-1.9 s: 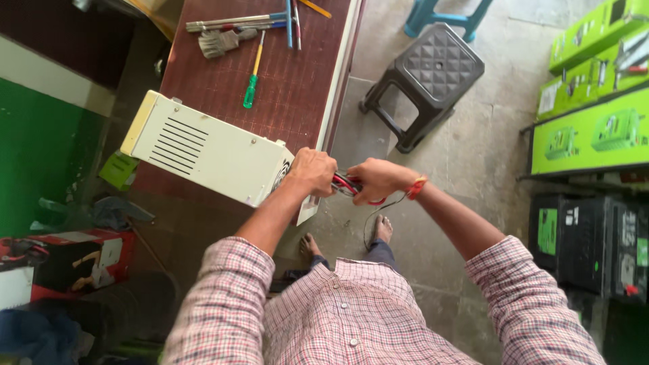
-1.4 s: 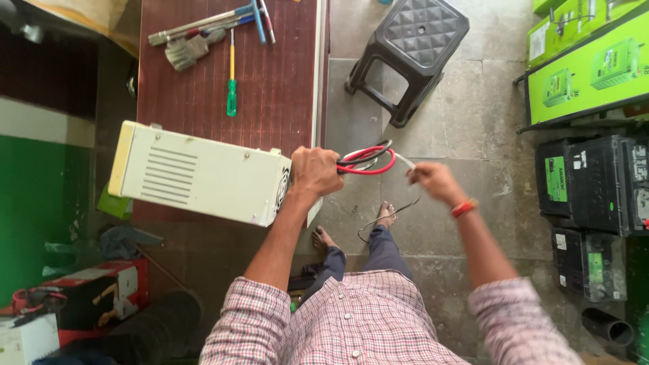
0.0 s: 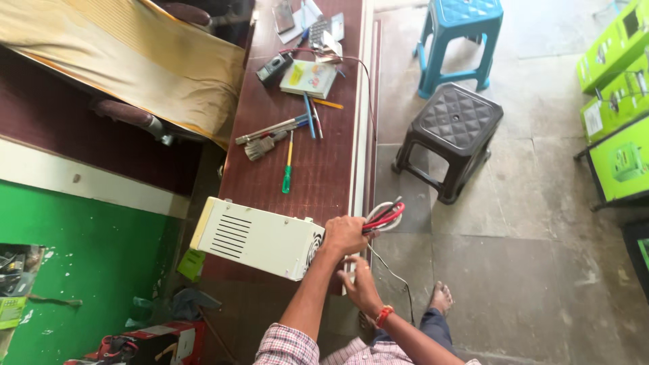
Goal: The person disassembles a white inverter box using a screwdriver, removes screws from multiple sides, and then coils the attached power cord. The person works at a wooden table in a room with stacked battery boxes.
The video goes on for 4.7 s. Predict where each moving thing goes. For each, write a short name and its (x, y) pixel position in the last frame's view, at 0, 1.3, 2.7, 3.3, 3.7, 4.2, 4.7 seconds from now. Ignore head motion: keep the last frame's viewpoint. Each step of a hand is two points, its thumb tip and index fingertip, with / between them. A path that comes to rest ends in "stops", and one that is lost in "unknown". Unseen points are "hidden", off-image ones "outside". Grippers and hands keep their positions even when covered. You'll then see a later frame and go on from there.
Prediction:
bundle of red, black and white power cords: (380, 218) (383, 222) (388, 220) (387, 228) (386, 237) (391, 228) (384, 223)
left hand: (378, 234)/(363, 230) (375, 249)/(367, 231) (370, 230)/(363, 221) (362, 225)/(362, 225) (369, 236)/(364, 239) (369, 228)/(367, 225) (366, 226)/(365, 227)
right hand: (341, 271)/(349, 255) (383, 238)/(377, 240) (380, 240)/(377, 236) (373, 265)/(382, 270) (388, 212)/(381, 210) (396, 257)/(388, 254) (376, 201)/(379, 198)

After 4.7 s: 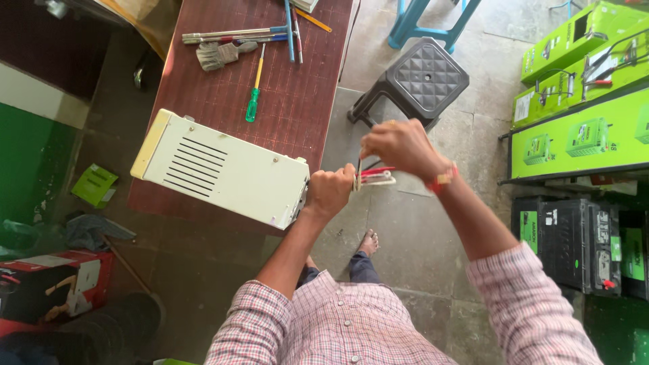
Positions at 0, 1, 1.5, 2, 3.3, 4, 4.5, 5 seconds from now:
bundle of red, black and white power cords: (370, 177) (370, 187) (367, 182) (368, 188) (368, 192) (368, 189) (375, 200) (376, 197)
left hand: (346, 177)/(345, 178) (347, 186)/(352, 182) (356, 180)/(358, 168) (348, 191)/(357, 177) (350, 191)/(358, 184) (346, 183)/(348, 180) (385, 213)/(365, 183) (383, 222)/(359, 199)
right hand: (371, 153)/(375, 150) (370, 169)/(370, 163) (374, 226)/(372, 223) (365, 175)/(365, 178) (371, 174)/(370, 174) (374, 247)/(377, 239) (369, 281)/(361, 252) (376, 164)/(370, 158)

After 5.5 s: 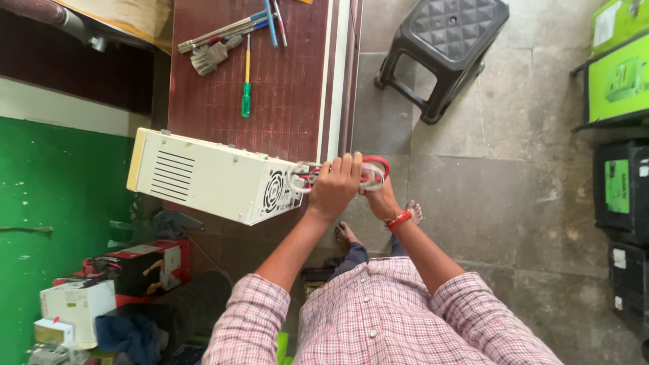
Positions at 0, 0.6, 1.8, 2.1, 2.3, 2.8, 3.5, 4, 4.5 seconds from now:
white inverter box: (215, 176) (215, 176) (216, 178) (216, 178) (214, 179) (212, 179) (214, 180) (227, 168) (249, 131)
bundle of red, black and white power cords: (363, 174) (354, 174) (328, 173) stops
left hand: (355, 173)/(353, 153) (344, 195)/(336, 186) (158, 139)/(133, 137) (152, 139)/(160, 146) (148, 137)/(166, 137) (152, 136)/(160, 130) (99, 150)/(126, 163) (256, 212)/(266, 208) (242, 192)/(256, 163)
right hand: (357, 176)/(355, 174) (332, 217)/(339, 199) (310, 195)/(314, 194) (306, 193)/(310, 194) (306, 196)/(310, 195) (305, 195)/(307, 195) (331, 226)/(335, 224) (201, 219)/(160, 150) (247, 120)/(202, 67)

